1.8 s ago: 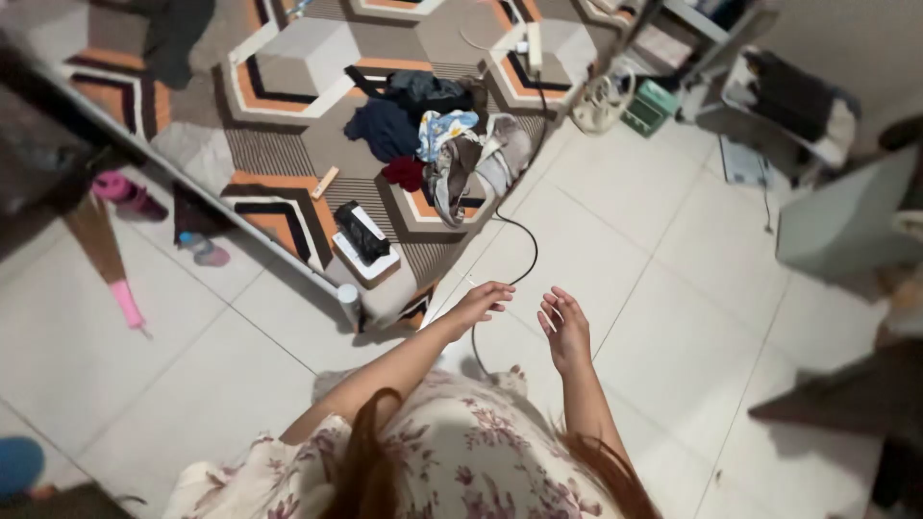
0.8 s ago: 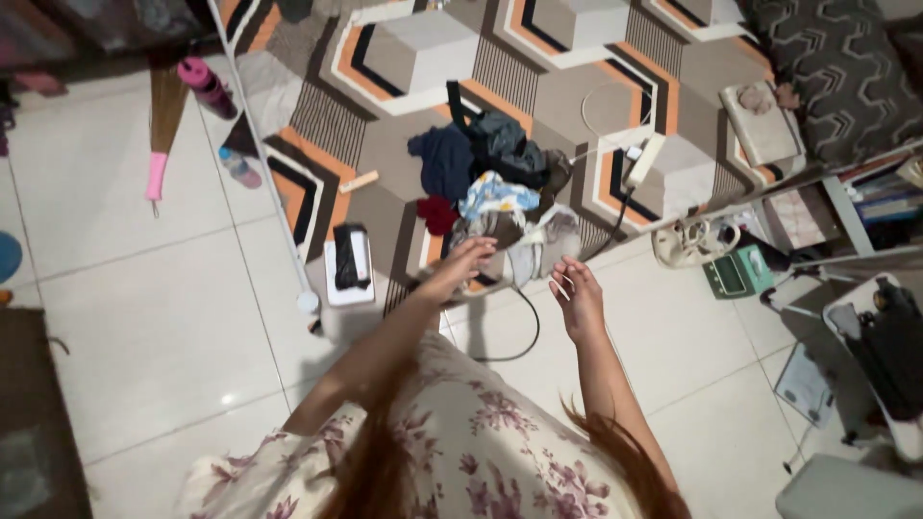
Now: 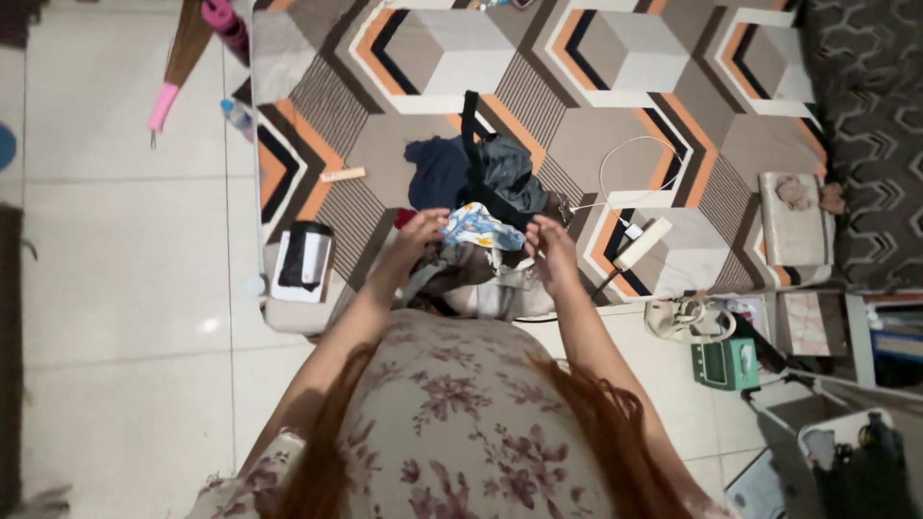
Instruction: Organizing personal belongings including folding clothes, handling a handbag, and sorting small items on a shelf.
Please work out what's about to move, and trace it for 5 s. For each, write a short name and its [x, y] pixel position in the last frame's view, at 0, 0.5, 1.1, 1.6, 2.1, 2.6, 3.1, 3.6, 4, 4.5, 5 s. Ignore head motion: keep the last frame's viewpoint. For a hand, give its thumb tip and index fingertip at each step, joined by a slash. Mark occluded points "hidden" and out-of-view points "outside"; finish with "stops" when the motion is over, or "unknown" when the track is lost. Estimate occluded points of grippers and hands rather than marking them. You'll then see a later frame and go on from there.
grey-brown marbled scarf: [479, 283] [479, 283] [479, 279] [487, 265] [568, 81] [505, 193] [494, 186] [521, 194] [529, 223] [564, 234] [548, 248]
left hand: [441, 222]/[449, 215] [444, 242]/[446, 237] [465, 270]/[450, 258] [469, 229]/[468, 230] [458, 57]/[452, 46] [438, 127]/[433, 115] [393, 105]/[385, 93] [436, 113]/[433, 99] [528, 167]/[535, 156] [575, 220]/[578, 201] [565, 228]/[565, 209]
right hand: [545, 224]/[538, 219] [540, 226]/[531, 222] [487, 262]/[481, 241] [508, 260]/[514, 237] [724, 64]/[744, 37] [632, 159]/[623, 167] [640, 182]/[651, 192] [657, 171]/[672, 171] [573, 192]/[574, 178] [655, 184]/[631, 175] [621, 194]/[604, 194]

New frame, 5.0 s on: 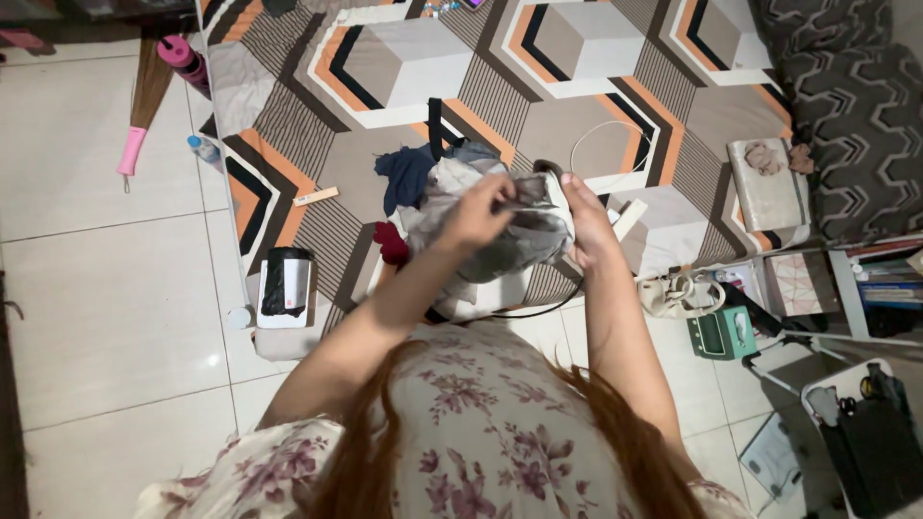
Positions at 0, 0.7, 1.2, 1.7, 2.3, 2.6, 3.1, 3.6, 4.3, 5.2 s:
grey-brown marbled scarf: [505, 238] [522, 194] [500, 212] [518, 231] [491, 244] [467, 223] [492, 233] [493, 241] [486, 251] [469, 242]
left hand: [516, 216]/[514, 198] [389, 137]/[395, 107] [419, 166]/[410, 154] [472, 232]/[471, 212] [477, 183]/[486, 167] [394, 144]/[391, 134] [452, 170]/[458, 149] [501, 214]/[502, 208] [486, 229]/[492, 217] [493, 236]/[506, 205]
right hand: [568, 177]/[552, 179] [701, 182]/[726, 153] [633, 179]/[637, 167] [616, 169]/[613, 151] [523, 203]/[530, 194] [556, 226]/[559, 226] [540, 224]/[545, 222] [516, 223]/[521, 215] [485, 225]/[485, 229] [507, 233]/[501, 194]

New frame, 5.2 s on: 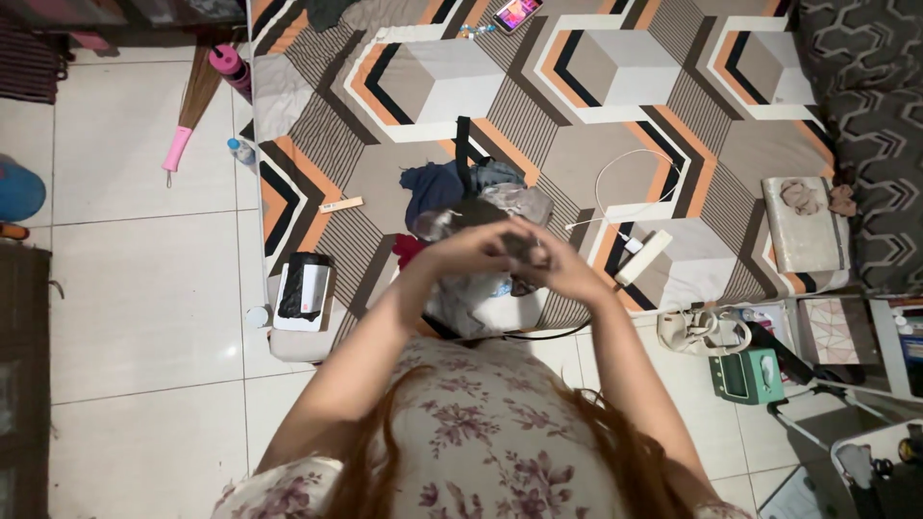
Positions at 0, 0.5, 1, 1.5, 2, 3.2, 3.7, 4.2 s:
grey-brown marbled scarf: [483, 267] [487, 259] [481, 269] [488, 265] [500, 262] [498, 263] [574, 220] [631, 277]
left hand: [507, 262]/[523, 232] [496, 224]/[505, 217] [504, 246]/[515, 228] [516, 262]/[523, 240] [529, 249]/[532, 241] [520, 241]/[517, 239] [484, 279]/[483, 266] [400, 268]/[376, 253]
right hand: [521, 261]/[518, 222] [524, 227]/[527, 219] [504, 258]/[506, 245] [525, 248]/[521, 245] [554, 221]/[552, 224] [527, 250]/[524, 235] [770, 186]/[779, 181] outside

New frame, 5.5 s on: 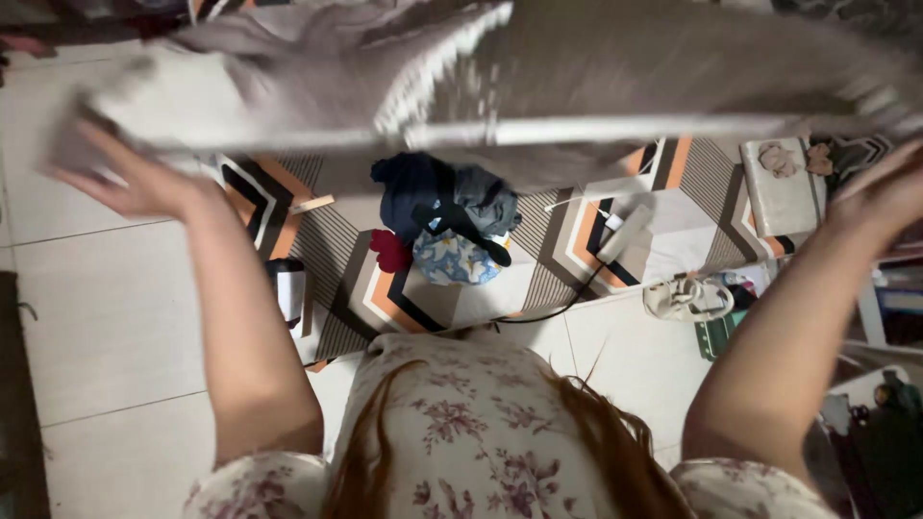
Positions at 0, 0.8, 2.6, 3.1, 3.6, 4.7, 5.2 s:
grey-brown marbled scarf: [483, 79] [445, 208] [491, 160] [540, 77] [575, 121] [488, 217] [481, 238]
left hand: [89, 129]/[37, 162] [289, 224]/[292, 224] [376, 212]/[373, 201] unknown
right hand: outside [621, 245]/[634, 238] [644, 144]/[653, 138] [912, 33]/[903, 17] outside/[922, 0] [527, 163]/[528, 163] [490, 214]/[502, 199]

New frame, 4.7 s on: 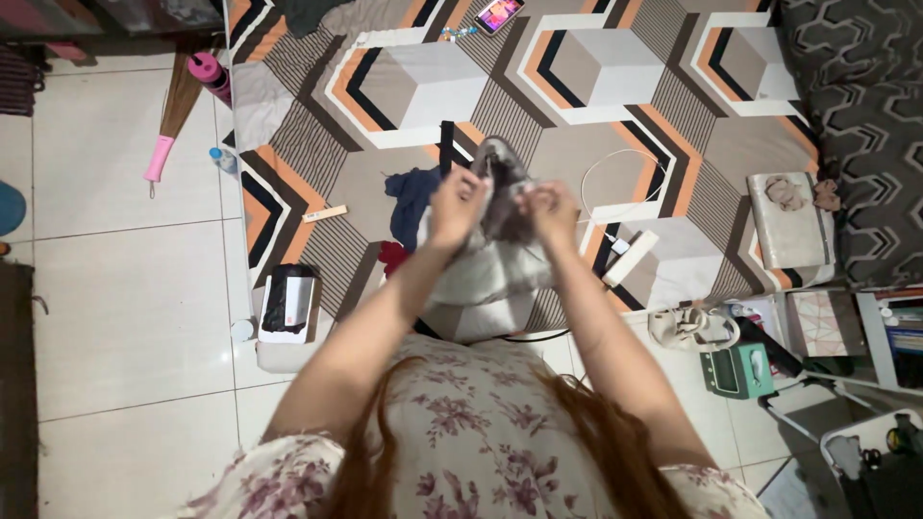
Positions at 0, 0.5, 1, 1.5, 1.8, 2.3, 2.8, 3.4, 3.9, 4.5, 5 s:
grey-brown marbled scarf: [495, 238] [487, 257] [503, 240] [600, 82] [606, 78] [580, 167] [565, 166] [567, 156] [559, 150] [637, 227] [658, 290]
left hand: [484, 181]/[473, 183] [485, 209]/[499, 198] [474, 221]/[477, 192] [530, 39]/[526, 13] [525, 35]/[526, 20] [582, 77]/[591, 43] [592, 88]/[602, 57] [591, 71]/[583, 6] [511, 180]/[512, 148] [453, 223]/[458, 216] [459, 229]/[458, 217]
right hand: [535, 188]/[535, 188] [497, 235]/[509, 222] [569, 208]/[564, 188] [767, 30]/[783, 10] [768, 26]/[778, 6] [671, 100]/[674, 66] [594, 62]/[634, 4] [594, 104]/[620, 64] [613, 80]/[629, 39] [804, 201]/[759, 181] outside/[900, 314]

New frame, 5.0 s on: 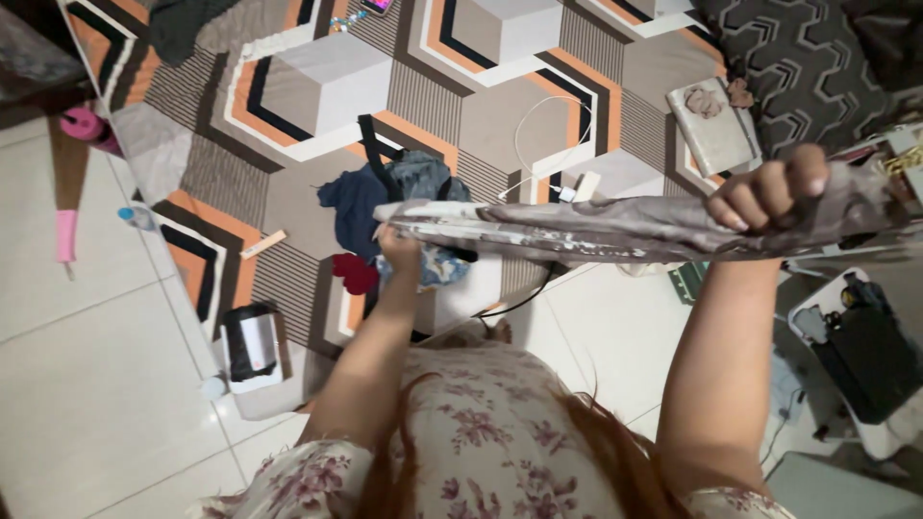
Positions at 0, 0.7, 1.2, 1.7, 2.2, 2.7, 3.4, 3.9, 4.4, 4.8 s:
grey-brown marbled scarf: [606, 231] [571, 241] [550, 212] [557, 199] [571, 189] [616, 182] [665, 158] [652, 150] stops
left hand: [403, 225]/[399, 213] [421, 209]/[428, 200] [545, 237]/[537, 215] [550, 237]/[560, 210] [552, 195]/[556, 164] [618, 190]/[616, 147] [645, 145]/[639, 125] [569, 216]/[562, 212] [563, 217]/[561, 214] [526, 246]/[523, 243]
right hand: [837, 181]/[812, 194] [731, 237]/[694, 236] [591, 221]/[575, 200] [574, 208]/[573, 186] [583, 194]/[590, 172] [619, 192]/[628, 158] [680, 140]/[684, 114] [660, 177]/[665, 167] [617, 192]/[611, 190] [575, 184]/[565, 186]

